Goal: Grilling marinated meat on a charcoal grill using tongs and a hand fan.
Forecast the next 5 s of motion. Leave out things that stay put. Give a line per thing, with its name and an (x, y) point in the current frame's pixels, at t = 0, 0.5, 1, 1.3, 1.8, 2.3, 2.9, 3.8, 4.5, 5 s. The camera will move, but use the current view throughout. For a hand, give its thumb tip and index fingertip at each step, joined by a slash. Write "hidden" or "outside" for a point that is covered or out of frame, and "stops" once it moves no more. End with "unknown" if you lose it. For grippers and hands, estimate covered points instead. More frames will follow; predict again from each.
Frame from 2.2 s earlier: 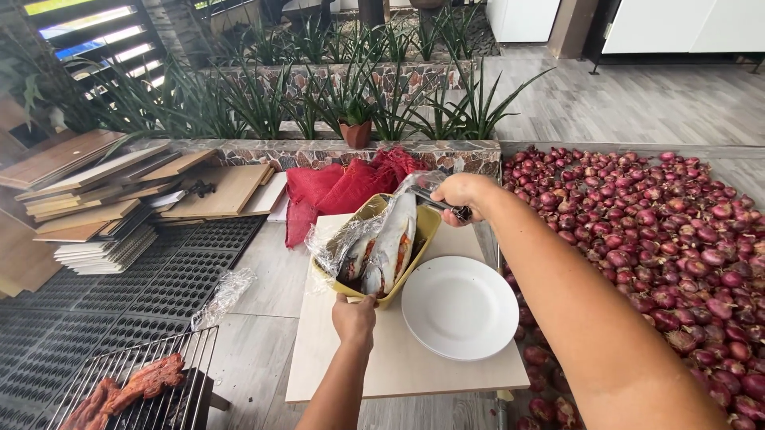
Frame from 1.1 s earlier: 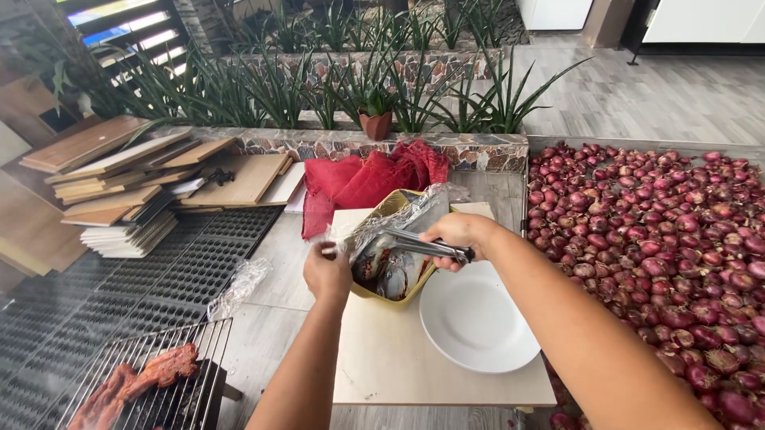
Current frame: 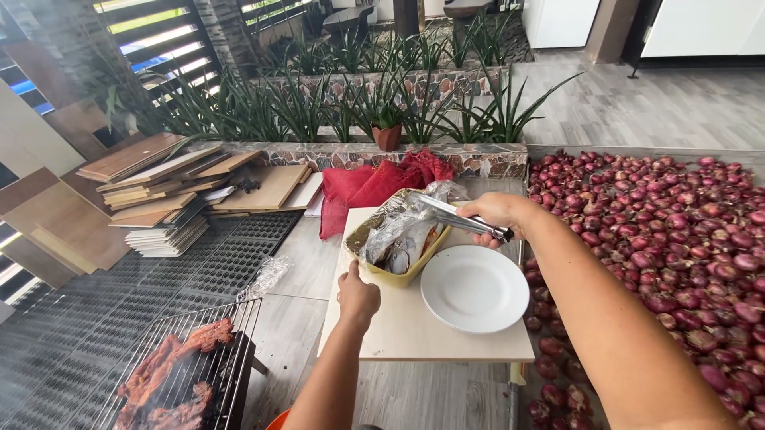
metal tongs: (460, 219) (460, 238) (471, 223) (463, 214) (457, 213) (454, 198) (470, 212) (422, 208) (430, 191) (428, 201)
clear plastic wrap: (404, 219) (403, 221) (410, 212) (405, 216) (405, 214) (405, 215) (410, 210) (385, 195) (380, 205) (374, 200)
left hand: (371, 289)/(356, 257) (382, 312)/(375, 283) (379, 302)/(373, 276) (395, 302)/(390, 273) (403, 307)/(397, 265) (396, 306)/(399, 268) (394, 301)/(401, 265) (369, 249)/(360, 216) (387, 260)/(348, 220) (372, 257)/(342, 214)
right hand: (459, 210)/(466, 229) (463, 237)/(473, 249) (471, 223)/(477, 234) (462, 211)/(469, 222) (453, 207)/(462, 218) (452, 190)/(459, 206) (465, 203)/(473, 216) (418, 200)/(424, 212) (412, 191)/(422, 190) (415, 193)/(416, 199)

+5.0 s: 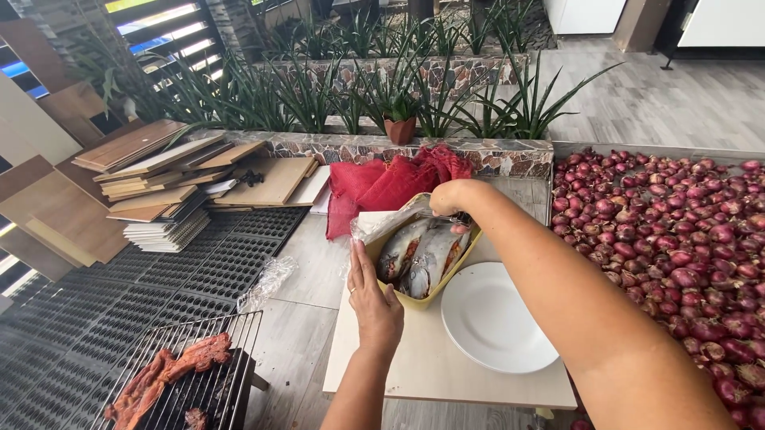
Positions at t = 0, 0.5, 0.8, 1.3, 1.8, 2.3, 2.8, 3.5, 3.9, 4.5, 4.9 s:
metal tongs: (454, 221) (432, 216) (446, 216) (456, 230) (460, 228) (447, 213) (446, 221) (438, 203) (467, 217) (444, 259) (335, 330)
clear plastic wrap: (392, 220) (386, 224) (393, 222) (410, 223) (417, 223) (388, 226) (403, 217) (400, 215) (399, 224) (409, 273) (409, 273)
left hand: (389, 290)/(356, 242) (402, 299)/(370, 249) (406, 303)/(371, 252) (412, 305)/(368, 253) (413, 304)/(361, 252) (412, 301)/(360, 254) (419, 309)/(363, 255) (418, 310)/(362, 256) (414, 311)/(361, 254) (382, 287)/(382, 278) (337, 318)/(347, 323)
right hand: (439, 211)/(440, 217) (426, 205)/(432, 214) (441, 204)/(441, 211) (453, 223)/(456, 235) (452, 217)/(457, 226) (435, 211)/(449, 222) (440, 212)/(444, 224) (436, 191)/(434, 197) (458, 217)/(469, 223) (453, 262)/(446, 278) (364, 335)/(355, 355)

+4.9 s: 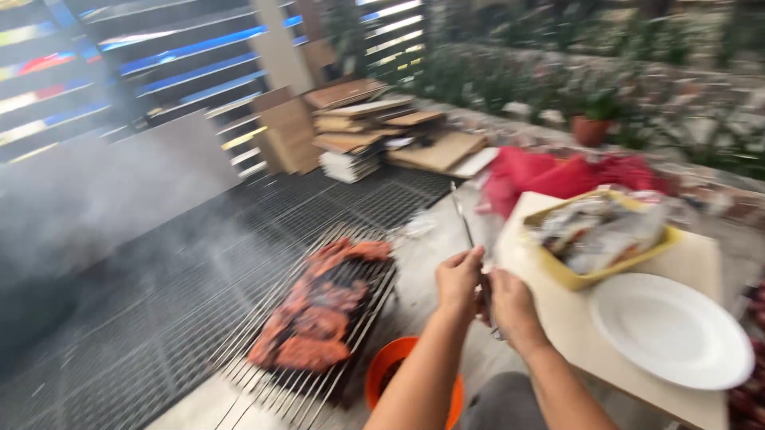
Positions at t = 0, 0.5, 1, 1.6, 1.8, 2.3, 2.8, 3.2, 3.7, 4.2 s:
metal tongs: (473, 257) (494, 281) (622, 201) (588, 190) (574, 210) (585, 207) (564, 219) (576, 213) (579, 192) (613, 216)
clear plastic wrap: (598, 217) (598, 217) (598, 217) (581, 164) (578, 163) (579, 163) (576, 167) (582, 165) (573, 162) (575, 166)
stuffed whole fish: (539, 223) (539, 223) (539, 223) (538, 220) (543, 220) (554, 218) (551, 220) (555, 215) (555, 204) (570, 215)
left hand: (477, 248)/(483, 257) (474, 257)/(479, 258) (511, 272)/(516, 249) (529, 261)/(499, 222) (528, 261)/(500, 223) (529, 262)/(497, 223) (529, 262)/(498, 223) (533, 262)/(497, 219) (532, 263)/(493, 216) (530, 265)/(500, 218)
right hand: (498, 267)/(483, 281) (516, 260)/(484, 283) (656, 215)/(670, 210) (576, 230)/(578, 222) (563, 241)/(567, 232) (579, 236)/(583, 227) (592, 223)/(597, 219) (608, 211)/(613, 209) (623, 187)/(621, 187) (673, 210)/(662, 198)

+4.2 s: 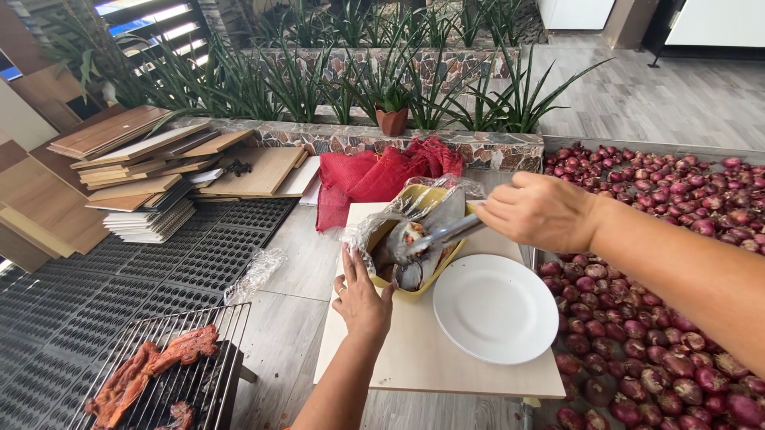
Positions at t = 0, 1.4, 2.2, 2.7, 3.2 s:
metal tongs: (448, 234) (416, 269) (449, 289) (518, 286) (428, 288)
clear plastic wrap: (380, 223) (383, 226) (387, 221) (413, 255) (413, 255)
stuffed whole fish: (412, 235) (401, 247) (413, 246) (460, 224) (366, 234)
left hand: (394, 290)/(349, 250) (399, 297)/(347, 249) (401, 296)/(349, 249) (409, 335)/(379, 277) (370, 402)/(386, 380)
right hand: (496, 215)/(483, 205) (455, 293)/(446, 259) (469, 316)/(481, 302) (542, 326)/(557, 306) (448, 320)/(458, 297)

